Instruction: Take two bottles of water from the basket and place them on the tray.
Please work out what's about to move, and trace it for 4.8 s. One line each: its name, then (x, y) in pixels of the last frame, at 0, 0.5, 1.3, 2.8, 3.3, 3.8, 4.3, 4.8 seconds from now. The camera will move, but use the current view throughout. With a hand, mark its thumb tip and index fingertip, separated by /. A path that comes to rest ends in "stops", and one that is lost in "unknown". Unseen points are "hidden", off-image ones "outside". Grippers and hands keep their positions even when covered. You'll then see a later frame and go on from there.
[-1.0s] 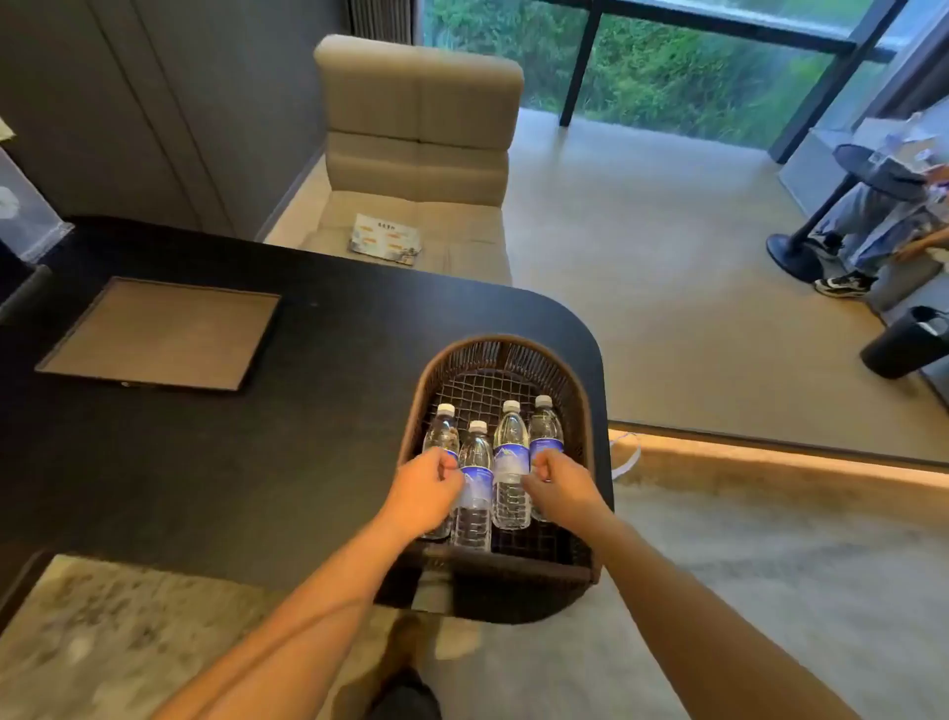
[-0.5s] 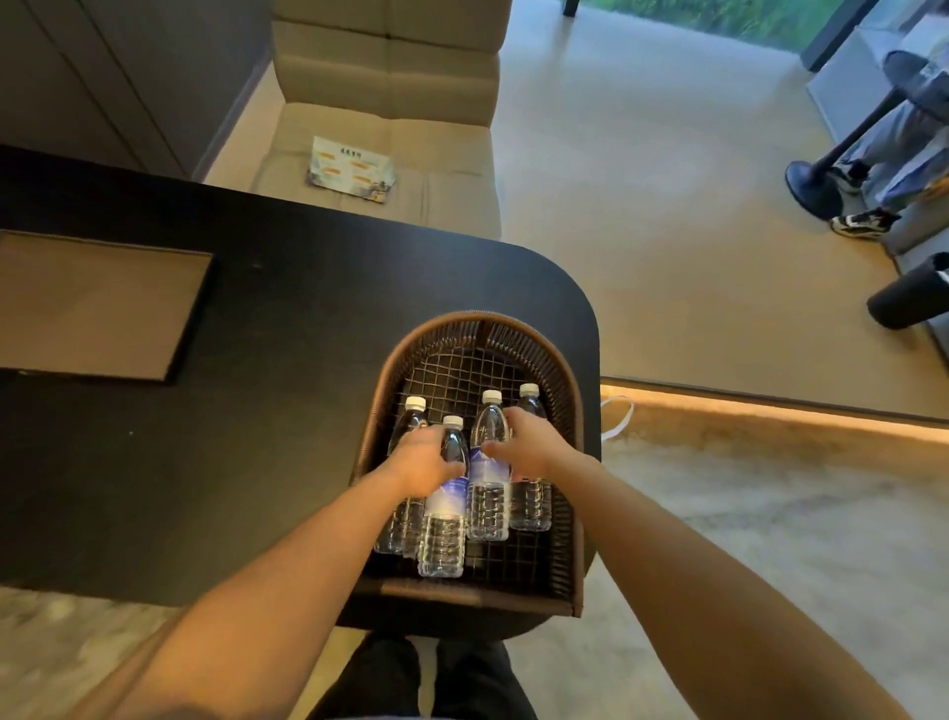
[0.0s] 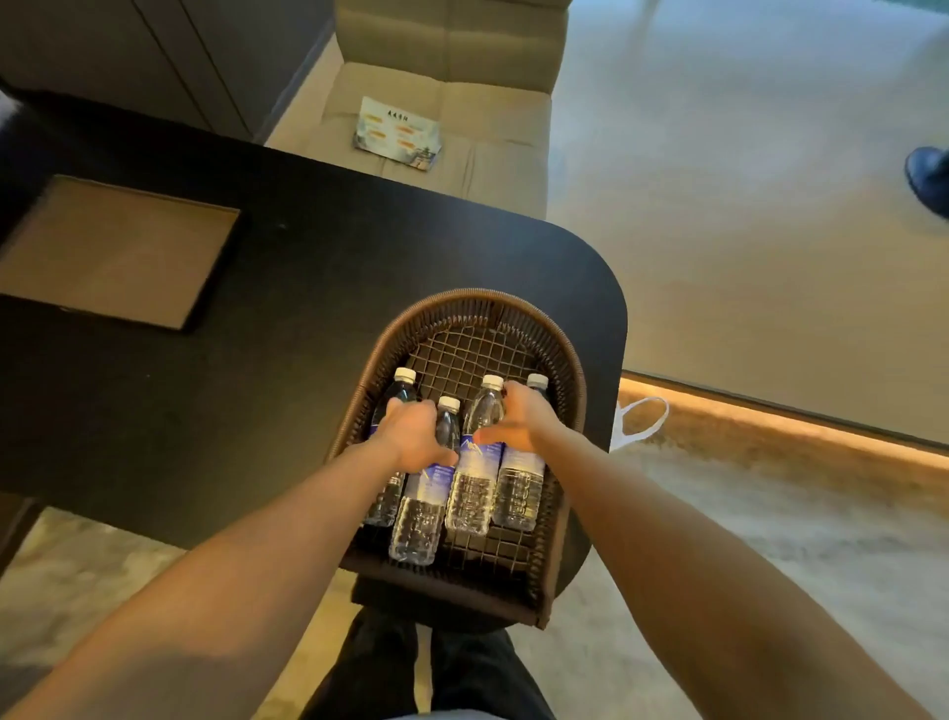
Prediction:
clear water bottle with blue label: (430, 484) (416, 480) (392, 489) (45, 217) (7, 172) (17, 151) (23, 152) (19, 159)
clear water bottle with blue label: (479, 457) (457, 479) (460, 483) (119, 208) (88, 178) (71, 164) (81, 170) (71, 171)
left hand: (460, 457)/(432, 427) (437, 461)/(416, 417) (409, 484)/(371, 425) (52, 219)/(11, 174) (14, 176)/outside (11, 157)/outside (8, 164)/outside (52, 259)/(49, 254)
right hand: (475, 438)/(495, 398) (445, 462)/(465, 452) (447, 482)/(456, 444) (84, 219)/(87, 158) (43, 178)/(59, 135) (29, 168)/(27, 118) (27, 177)/(61, 127) (119, 242)/(159, 222)

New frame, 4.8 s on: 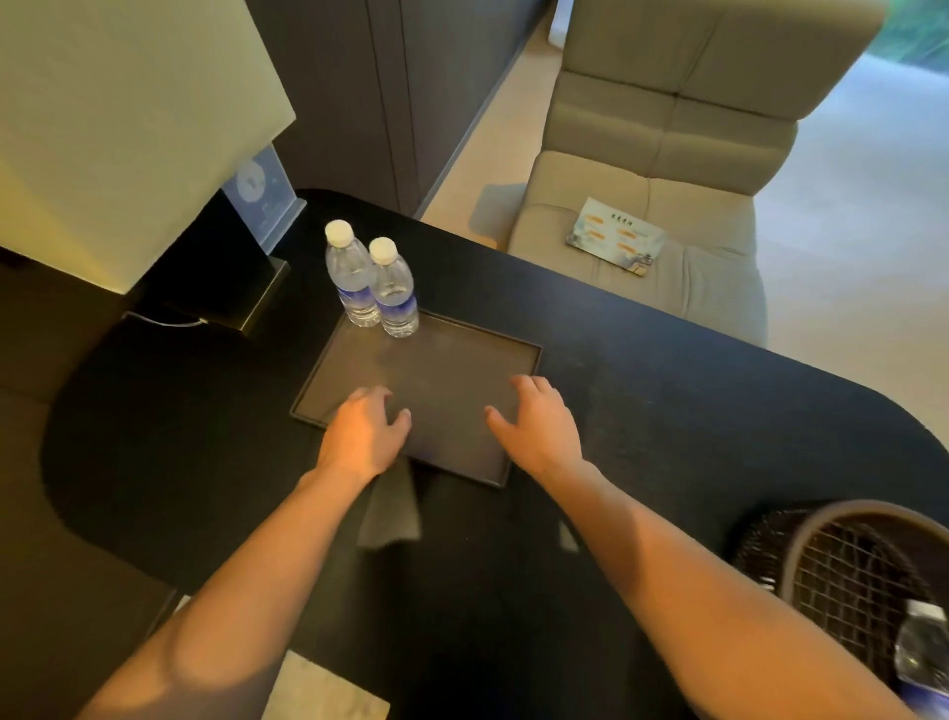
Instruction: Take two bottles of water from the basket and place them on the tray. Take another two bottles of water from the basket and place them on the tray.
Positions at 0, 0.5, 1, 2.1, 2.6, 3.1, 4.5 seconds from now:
clear water bottle with blue label: (809, 714) (809, 714) (809, 714) (836, 719) outside outside (326, 328)
clear water bottle with blue label: (925, 675) (925, 675) (925, 675) (857, 682) outside outside (390, 342)
left hand: (407, 411)/(387, 395) (668, 595)/(645, 562) (881, 717)/(852, 710) (873, 690)/(836, 661) outside/(918, 710) outside (342, 343)/(314, 297)
right hand: (488, 406)/(512, 377) (752, 620)/(754, 582) (930, 716)/(944, 690) (875, 670)/(877, 664) outside outside (362, 353)/(391, 315)

